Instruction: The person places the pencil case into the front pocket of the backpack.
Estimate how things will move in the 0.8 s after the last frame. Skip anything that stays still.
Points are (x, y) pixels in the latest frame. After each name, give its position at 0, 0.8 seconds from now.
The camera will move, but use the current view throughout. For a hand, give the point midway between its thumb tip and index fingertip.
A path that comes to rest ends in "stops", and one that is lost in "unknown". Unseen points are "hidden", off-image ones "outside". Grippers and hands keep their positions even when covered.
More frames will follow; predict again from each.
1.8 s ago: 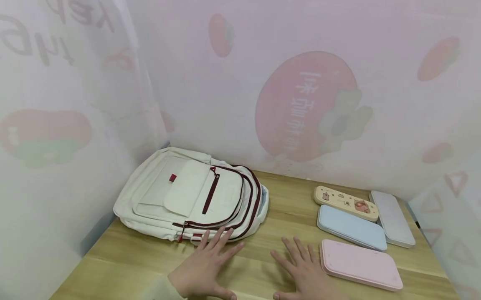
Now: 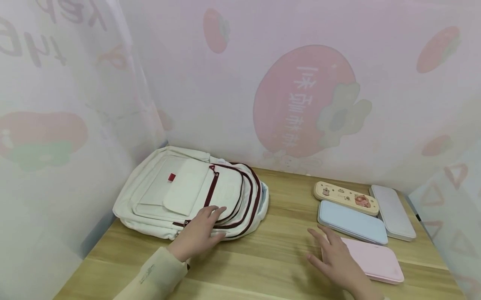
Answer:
left hand: (217, 218) (224, 208)
right hand: (297, 240) (338, 238)

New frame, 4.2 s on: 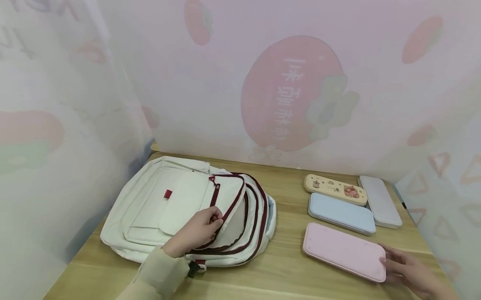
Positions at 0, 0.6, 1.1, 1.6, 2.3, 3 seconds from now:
pink pencil case: (344, 252) (344, 242) (340, 235) (336, 228) (314, 217) hidden
left hand: (214, 221) (212, 219) (207, 217) (194, 212) (185, 209) unknown

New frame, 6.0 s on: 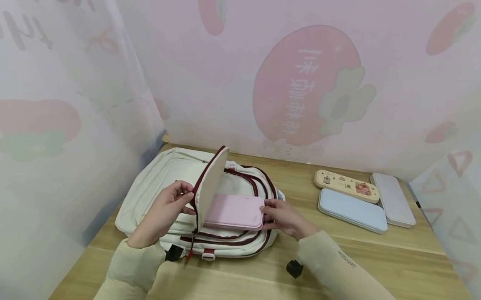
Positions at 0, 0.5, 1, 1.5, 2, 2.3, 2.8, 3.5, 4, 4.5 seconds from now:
pink pencil case: (229, 212) (225, 212) (222, 212) stops
right hand: (250, 205) (241, 206) (233, 206) (226, 207) (219, 210) (219, 209) (237, 203) (274, 194) (297, 193) (323, 199)

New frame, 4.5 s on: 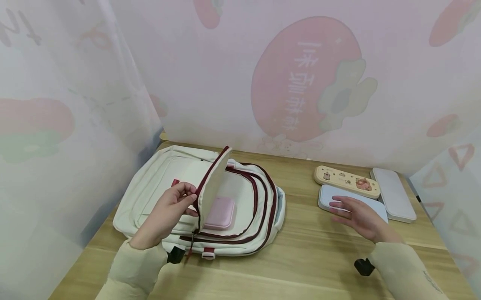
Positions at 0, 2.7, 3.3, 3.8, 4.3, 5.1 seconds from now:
light blue pencil case: (353, 202) hidden (349, 212) (347, 207) (345, 208) (343, 200)

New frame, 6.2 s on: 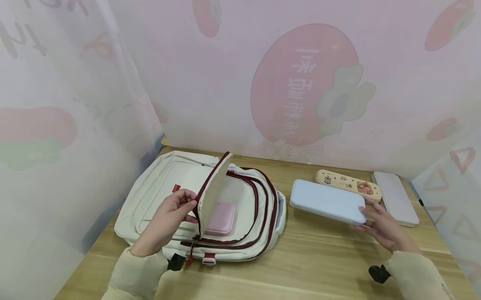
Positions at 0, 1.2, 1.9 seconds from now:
light blue pencil case: (328, 201) (309, 198) hidden
right hand: (348, 200) (329, 194) unknown

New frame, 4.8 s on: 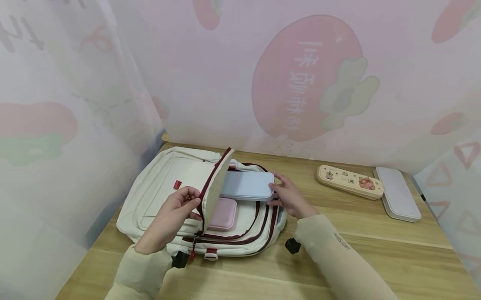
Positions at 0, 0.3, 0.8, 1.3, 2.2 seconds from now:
right hand: (262, 179) (258, 179) (253, 179) (246, 182) unknown

